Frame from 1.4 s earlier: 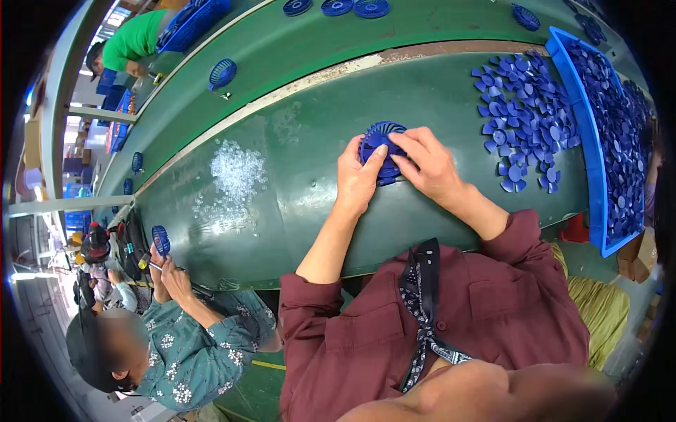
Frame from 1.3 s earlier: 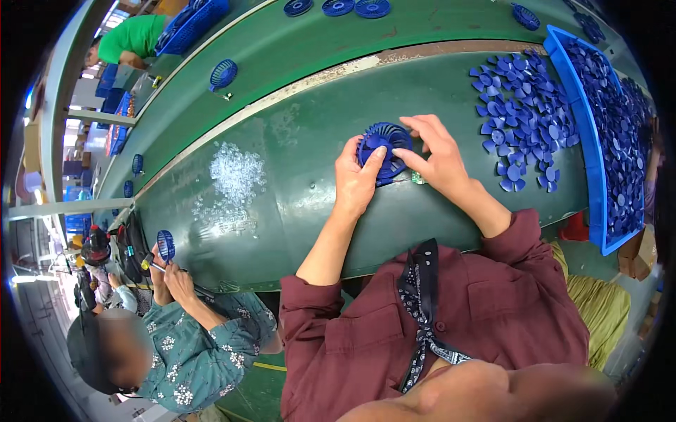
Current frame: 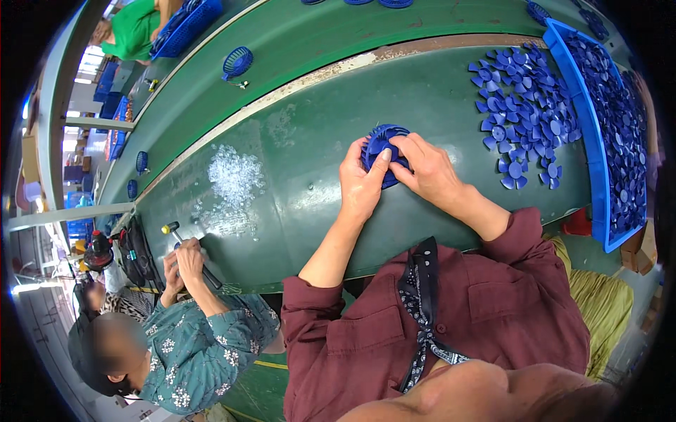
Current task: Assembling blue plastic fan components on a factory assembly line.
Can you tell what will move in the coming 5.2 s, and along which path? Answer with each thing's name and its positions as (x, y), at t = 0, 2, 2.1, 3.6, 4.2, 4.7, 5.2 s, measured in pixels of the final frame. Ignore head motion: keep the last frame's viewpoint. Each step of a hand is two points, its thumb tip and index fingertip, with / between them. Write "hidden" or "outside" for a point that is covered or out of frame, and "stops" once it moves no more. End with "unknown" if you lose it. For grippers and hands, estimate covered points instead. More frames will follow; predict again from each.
blue round fan grille housing: (387, 154) outside stops
blue plastic fan blade: (387, 155) outside stops
blue round fan grille housing: (238, 62) (263, 31) (267, 32) (368, 152) (369, 141) (385, 142) (392, 174)
blue plastic fan blade: hidden (388, 177) (390, 174) (439, 163) (410, 121) (384, 145) (392, 168)
left hand: (388, 151)/(380, 141) (308, 58)/(291, 42) (297, 50)/(280, 37) (356, 124)/(355, 130) (357, 132)/(376, 134) (390, 148)/(385, 139) (390, 152)/(382, 139)
right hand: (397, 166)/(396, 143) (383, 173)/(379, 152) (382, 174)/(378, 152) (429, 145)/(433, 124) (423, 137)/(425, 114) (404, 160)/(402, 135) (401, 156)/(405, 144)

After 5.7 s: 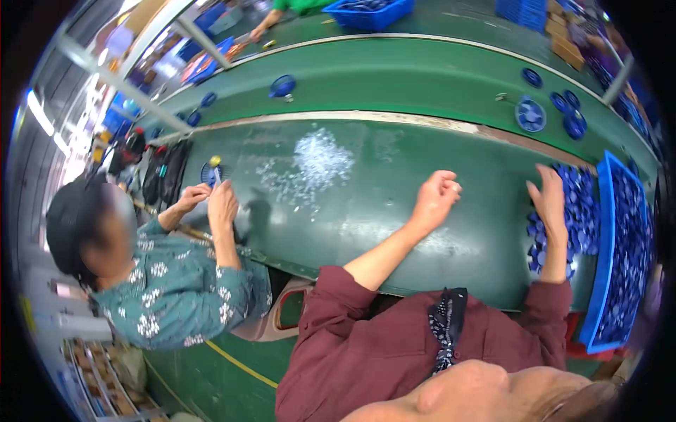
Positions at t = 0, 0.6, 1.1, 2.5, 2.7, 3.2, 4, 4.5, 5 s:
blue plastic fan blade: hidden (529, 193) (459, 182) (472, 193) (475, 194) (473, 190) (470, 192) stops
left hand: (456, 187)/(454, 177) (462, 194)/(461, 185) (469, 186)/(466, 185) (471, 201)/(464, 193) (467, 195)/(463, 192) (472, 200)/(467, 203) (470, 200)/(468, 202) (469, 200)/(461, 205) (471, 202)/(461, 211)
right hand: (533, 185)/(540, 165) (537, 196)/(535, 183) (467, 197)/(468, 173) (473, 203)/(475, 193) (476, 200)/(478, 192) (477, 196)/(474, 193) (475, 198)/(470, 194) stops

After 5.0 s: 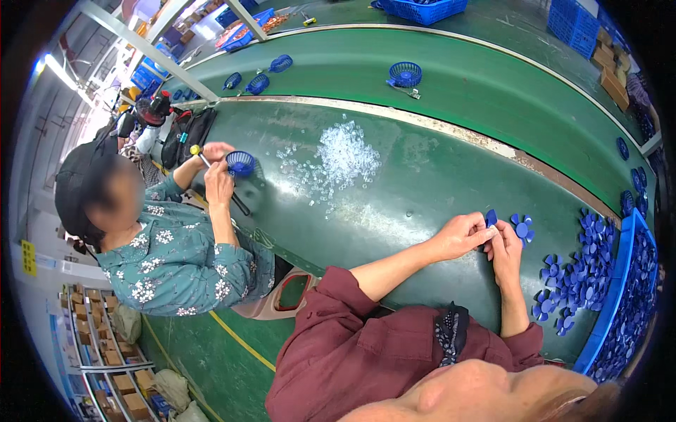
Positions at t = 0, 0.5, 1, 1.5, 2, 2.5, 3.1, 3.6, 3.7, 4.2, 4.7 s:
blue round fan grille housing: (406, 74) (406, 74) (406, 74) (406, 74) (406, 74) (406, 74) (406, 74) (489, 91) (491, 90) (482, 207) (468, 226)
blue plastic fan blade: (490, 222) (491, 221) (493, 222) (494, 219) (489, 224) (485, 223) (497, 214) (492, 221) (494, 219) (504, 214) (502, 215)
left hand: (493, 233)/(480, 239) (492, 239)/(482, 240) (451, 178)/(438, 146) (468, 204)/(462, 177) unknown
right hand: (495, 230)/(489, 223) (494, 230)/(491, 221) (496, 230)/(495, 221) (497, 222)/(497, 214) (492, 228)/(493, 218) (489, 227)/(491, 215) (495, 221)/(498, 211) (479, 228)/(485, 215) (480, 227)/(486, 215) (492, 220)/(498, 208) (494, 218)/(499, 208)

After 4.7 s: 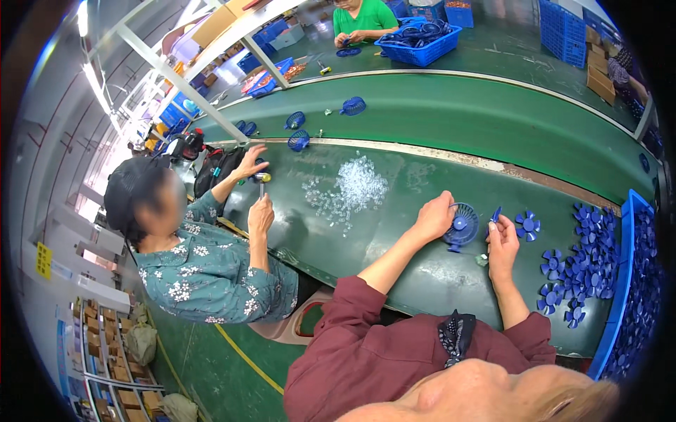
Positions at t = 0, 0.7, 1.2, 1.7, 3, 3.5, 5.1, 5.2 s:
blue round fan grille housing: (458, 224) (472, 220) (473, 224) (473, 223) (594, 159) stops
blue plastic fan blade: (494, 218) (474, 231) (476, 232) (476, 229) (594, 158) stops
blue round fan grille housing: (354, 107) (354, 107) (354, 107) (354, 107) (354, 107) (411, 105) (446, 191) (448, 188)
blue plastic fan blade: (527, 225) (527, 225) (527, 225) (527, 225) (497, 235) (478, 242) (474, 233) (474, 233)
left hand: (457, 210)/(451, 205) (477, 221)/(480, 226) (482, 238)/(479, 225) (479, 235)/(476, 221) (464, 217)/(466, 212) (432, 126)/(421, 110) (431, 186)/(444, 191) (435, 182)/(449, 190)
right hand: (492, 227)/(497, 218) (478, 246)/(485, 228) (481, 246)/(488, 229) (479, 246)/(485, 226) (497, 240)/(501, 227) (476, 250)/(482, 231) (540, 200)/(541, 187) (496, 229)/(496, 213)

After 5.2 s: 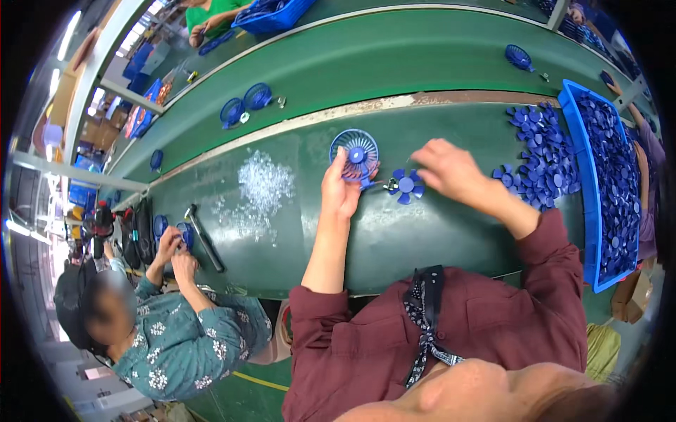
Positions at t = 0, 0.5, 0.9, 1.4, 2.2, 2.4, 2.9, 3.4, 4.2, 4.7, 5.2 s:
blue round fan grille housing: (355, 155) (344, 168) (363, 175) (378, 181) (451, 74) stops
blue plastic fan blade: (406, 185) (427, 192) (430, 184) (384, 177) (451, 73) stops
blue round fan grille housing: (258, 96) (258, 96) (258, 96) (258, 96) (258, 96) (258, 96) (258, 96) (316, 78) (364, 190) (364, 195) (396, 169)
blue plastic fan blade: hidden hidden hidden hidden hidden (509, 181) (444, 177) (433, 186) (432, 183) (432, 187) (442, 201)
blue round fan grille housing: (232, 111) (232, 111) (232, 111) (232, 111) (232, 111) (232, 111) (232, 111) (284, 91) (311, 189) (321, 174) (335, 173)
left hand: (340, 150)/(359, 150) (338, 149)/(355, 146) (353, 149)/(372, 149) (381, 161)/(387, 159) (376, 165)/(375, 158) (389, 171)/(388, 163) (392, 174)/(392, 167) (303, 101)/(299, 85) (341, 205)/(346, 191) (357, 177)/(360, 171) (384, 161)/(390, 164)
right hand: (428, 171)/(422, 155) (429, 193)/(433, 179) (435, 188)/(435, 169) (391, 177)/(390, 161) (478, 131)/(482, 110) (508, 171)/(510, 148) (448, 177)/(442, 163) (437, 171)/(432, 163) (436, 166)/(431, 161) (435, 176)/(433, 164) (450, 204)/(445, 189)

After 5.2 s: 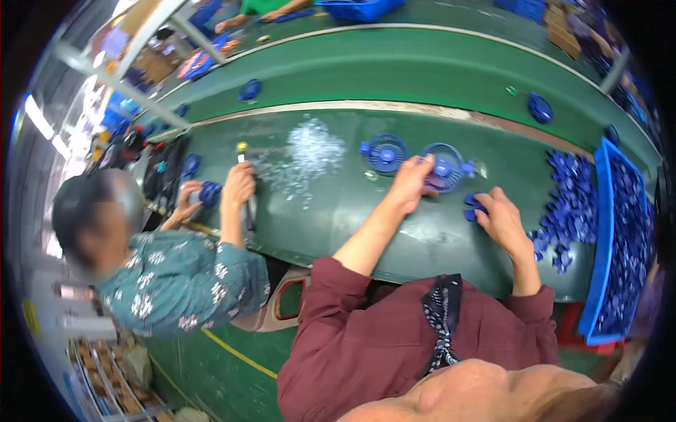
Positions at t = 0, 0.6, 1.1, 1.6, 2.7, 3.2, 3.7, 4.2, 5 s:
blue round fan grille housing: (441, 168) (444, 170) (451, 178) (469, 149) (534, 93) (537, 98) (550, 103) stops
blue plastic fan blade: (476, 208) (457, 188) (451, 179) (468, 148) (534, 93) (536, 96) (550, 102) stops
blue round fan grille housing: (387, 154) (387, 154) (387, 154) (387, 154) (419, 161) (416, 163) (421, 157) (430, 162) (489, 103)
blue plastic fan blade: hidden hidden hidden hidden (481, 171) (545, 101) (463, 133) (431, 166) (488, 104)
left hand: (433, 157)/(437, 162) (432, 154)/(445, 164) (450, 179)/(447, 170) (423, 158)/(410, 137) (410, 153)/(416, 154) (405, 152)/(414, 158) (406, 147)/(418, 152) (429, 158)/(427, 154) (421, 160)/(420, 154)
right hand: (482, 215)/(480, 200) (461, 202)/(466, 183) (464, 183)/(466, 154) (470, 152)/(476, 151) (487, 181)/(481, 168) (544, 92)/(542, 96) (465, 137)/(466, 122) (434, 172)/(433, 153) (508, 120)/(509, 120)

